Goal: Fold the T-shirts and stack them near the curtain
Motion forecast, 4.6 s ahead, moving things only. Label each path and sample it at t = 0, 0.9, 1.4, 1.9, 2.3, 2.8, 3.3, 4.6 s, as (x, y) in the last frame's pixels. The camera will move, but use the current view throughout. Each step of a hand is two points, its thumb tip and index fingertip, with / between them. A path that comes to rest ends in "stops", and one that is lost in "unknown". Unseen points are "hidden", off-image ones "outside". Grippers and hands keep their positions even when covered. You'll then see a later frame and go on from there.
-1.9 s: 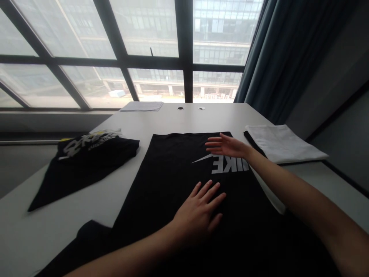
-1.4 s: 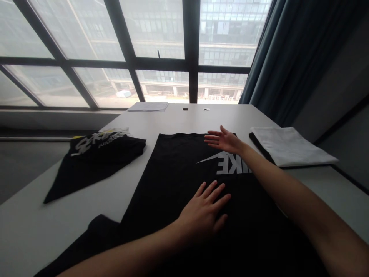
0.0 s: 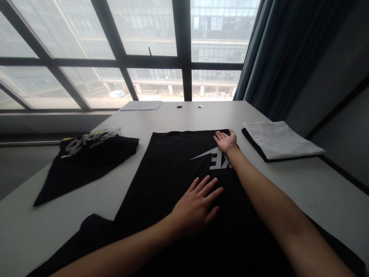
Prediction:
left hand: (218, 210)/(224, 190) (218, 208)/(224, 189) (218, 210)/(225, 190) (186, 140)/(195, 142) (162, 126)/(166, 127) (164, 129)/(168, 128) (184, 137)/(192, 136) (183, 136)/(190, 135)
right hand: (229, 130)/(222, 127) (243, 132)/(235, 129) (221, 140)/(213, 138) (223, 140)/(214, 138) (225, 139)/(216, 137) (225, 138)/(216, 137) (223, 138)/(215, 137) (218, 132)/(210, 132)

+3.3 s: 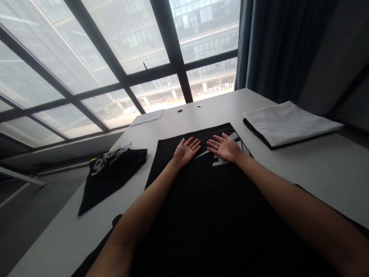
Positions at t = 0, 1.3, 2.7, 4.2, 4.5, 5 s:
left hand: (186, 139)/(193, 136) (184, 138)/(191, 136) (192, 162)/(196, 153) (199, 156)/(196, 147) (212, 174)/(211, 159) (212, 176)/(212, 161)
right hand: (223, 133)/(215, 133) (217, 128)/(209, 130) (229, 186)/(224, 172) (213, 158)/(213, 147) (215, 154)/(213, 145) (232, 167)/(226, 155)

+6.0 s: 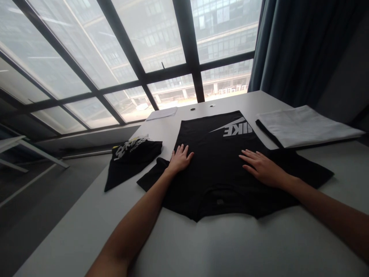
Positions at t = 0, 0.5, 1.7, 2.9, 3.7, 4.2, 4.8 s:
left hand: (192, 151)/(188, 145) (219, 169)/(220, 156) (238, 172)/(238, 158) (237, 171)/(238, 159) (241, 170)/(242, 158) unknown
right hand: (243, 166)/(238, 156) (243, 165)/(237, 156) (246, 159)/(245, 149) (297, 163)/(298, 159) (294, 152)/(292, 147) (277, 156)/(267, 154) (265, 170)/(258, 159)

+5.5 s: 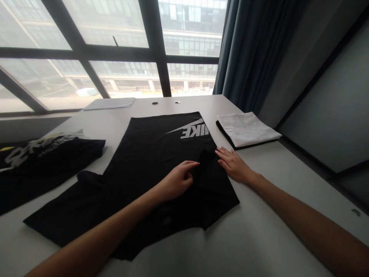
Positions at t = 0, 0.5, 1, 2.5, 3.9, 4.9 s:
left hand: (192, 178)/(202, 165) (208, 167)/(209, 154) (211, 175)/(214, 159) (210, 188)/(210, 191) (231, 238)/(245, 205) (231, 207)/(230, 180)

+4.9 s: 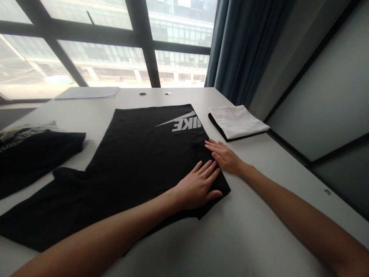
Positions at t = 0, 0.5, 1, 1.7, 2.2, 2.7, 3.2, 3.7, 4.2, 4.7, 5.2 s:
left hand: (223, 195)/(222, 170) (204, 167)/(205, 153) (204, 167)/(204, 153) (223, 209)/(229, 195) (223, 211)/(233, 194) (225, 201)/(230, 191) (223, 201)/(229, 191) (207, 170)/(206, 156) (202, 163)/(199, 148) (202, 164)/(200, 148) unknown

